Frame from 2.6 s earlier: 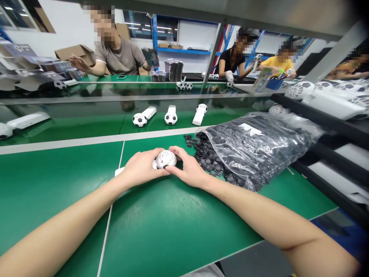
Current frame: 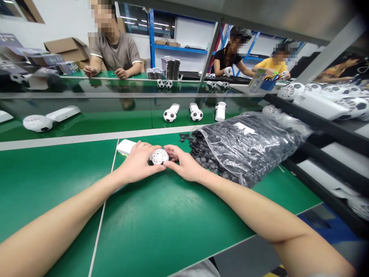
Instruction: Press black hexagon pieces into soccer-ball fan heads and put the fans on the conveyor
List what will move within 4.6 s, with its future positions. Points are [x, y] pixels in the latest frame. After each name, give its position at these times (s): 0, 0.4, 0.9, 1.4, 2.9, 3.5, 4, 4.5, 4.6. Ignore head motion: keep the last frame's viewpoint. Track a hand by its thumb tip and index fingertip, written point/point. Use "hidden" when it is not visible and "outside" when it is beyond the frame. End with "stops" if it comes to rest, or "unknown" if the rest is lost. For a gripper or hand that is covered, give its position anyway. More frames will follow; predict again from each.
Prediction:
left hand: [165, 167]/[163, 150] [164, 167]/[164, 150] [164, 170]/[166, 151] [158, 172]/[168, 154] [165, 167]/[169, 157] [163, 173]/[164, 152] [154, 168]/[161, 152] [153, 170]/[163, 153] [153, 171]/[165, 155]
right hand: [165, 163]/[163, 148] [163, 163]/[161, 151] [174, 157]/[173, 156] [174, 155]/[171, 156] [164, 163]/[169, 161] [179, 162]/[178, 159] [180, 162]/[182, 159] [172, 158]/[166, 157] [171, 159]/[166, 159]

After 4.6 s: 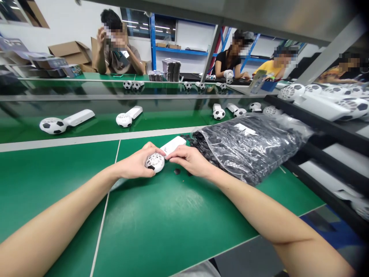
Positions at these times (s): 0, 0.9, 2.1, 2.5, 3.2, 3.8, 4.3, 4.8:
white soccer-ball handheld fan: [160, 157] [162, 156] [131, 105] [147, 111] stops
white soccer-ball handheld fan: [129, 117] [129, 117] [129, 117] [170, 107] [165, 177] [160, 159] [165, 159] [161, 158]
black hexagon piece: hidden hidden [178, 171] [179, 170] [181, 159] [167, 163] [166, 163] [156, 162]
left hand: [153, 172]/[166, 156] [166, 166]/[166, 157] [133, 117]/[130, 112] [165, 123]/[165, 113] [161, 198]/[170, 173] [169, 168]/[166, 147] [168, 166]/[167, 149] [151, 161]/[162, 145]
right hand: [172, 160]/[166, 160] [165, 163]/[165, 162] [179, 178]/[176, 171] [181, 175]/[179, 171] [182, 160]/[180, 163] [169, 165]/[171, 164] [167, 166]/[168, 150] [187, 150]/[187, 151]

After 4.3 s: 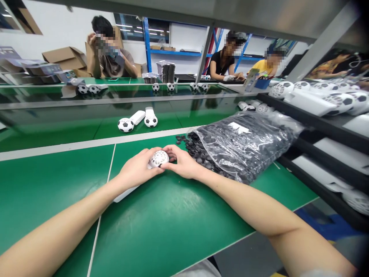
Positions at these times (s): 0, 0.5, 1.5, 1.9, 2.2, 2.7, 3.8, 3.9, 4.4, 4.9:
black hexagon piece: [160, 165] [151, 165] [148, 165] [148, 165] [146, 167] hidden hidden hidden hidden hidden
left hand: [163, 169]/[162, 151] [146, 164]/[157, 147] [165, 171]/[159, 150] [164, 168]/[160, 152] [162, 172]/[162, 153] [162, 173]/[165, 151] [163, 170]/[165, 156] [162, 170]/[165, 155] [162, 172]/[166, 156] [166, 172]/[164, 159]
right hand: [162, 168]/[162, 153] [182, 152]/[182, 152] [161, 165]/[158, 166] [160, 165]/[160, 153] [164, 163]/[165, 156] [183, 161]/[182, 159] [161, 166]/[161, 161] [161, 166]/[163, 157] [169, 147]/[169, 147] [184, 146]/[182, 146]

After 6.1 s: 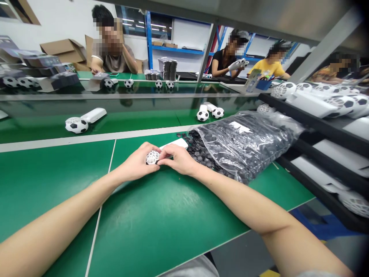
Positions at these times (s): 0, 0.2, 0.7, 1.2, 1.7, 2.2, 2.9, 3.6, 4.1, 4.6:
white soccer-ball handheld fan: [157, 155] [157, 155] [159, 154] [147, 141] [152, 140] [151, 144] [162, 116] [177, 116] stops
white soccer-ball handheld fan: [2, 115] [2, 115] [2, 115] [2, 115] [2, 115] [2, 115] [2, 115] [27, 114] [42, 116] [91, 124]
left hand: [159, 165]/[161, 154] [158, 164]/[161, 154] [157, 164]/[161, 152] [144, 148]/[143, 139] [144, 151]/[142, 139] [143, 159]/[147, 140] [165, 124]/[160, 109] [55, 120]/[43, 111] [51, 122]/[41, 118] [84, 136]/[84, 127]
right hand: [158, 163]/[161, 162] [158, 163]/[162, 161] [189, 137]/[183, 131] [180, 141]/[175, 134] [178, 151]/[173, 151] [173, 156]/[167, 155] [169, 163]/[164, 164] [163, 167]/[159, 170] [162, 162]/[158, 166] [164, 166]/[160, 168]

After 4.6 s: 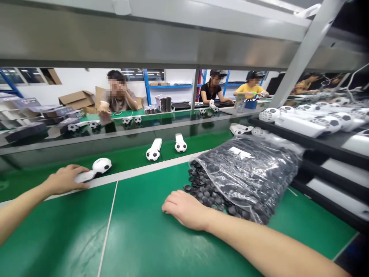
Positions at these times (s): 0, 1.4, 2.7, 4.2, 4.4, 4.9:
white soccer-ball handheld fan: [94, 170] [155, 208] stops
black hexagon piece: hidden [169, 201] [162, 206] [154, 208] [155, 207] [151, 211]
left hand: [86, 182]/[87, 172] [152, 213]/[158, 179] [161, 211]/[161, 184] [171, 215]/[165, 185] [172, 213]/[166, 189] [170, 221]/[169, 191]
right hand: [169, 209]/[165, 212] [171, 200]/[170, 200] [180, 184]/[181, 185] [168, 208]/[164, 210] [167, 208]/[164, 192] [179, 186]/[179, 184]

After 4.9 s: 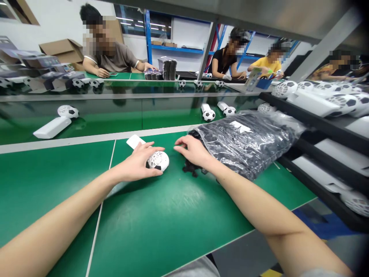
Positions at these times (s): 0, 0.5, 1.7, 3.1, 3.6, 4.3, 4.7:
white soccer-ball handheld fan: [154, 157] [157, 156] [156, 155] [156, 153] [157, 154] [157, 153] [159, 152]
left hand: [165, 173]/[165, 152] [165, 172]/[166, 150] [160, 171]/[166, 150] [166, 164]/[166, 153] [167, 166]/[167, 154] [162, 166]/[165, 153] [156, 165]/[163, 148]
right hand: [176, 148]/[175, 147] [182, 153]/[181, 152] [174, 152]/[173, 151] [164, 160]/[165, 153] [161, 160]/[165, 152] [171, 148]/[172, 148] [173, 157]/[172, 156]

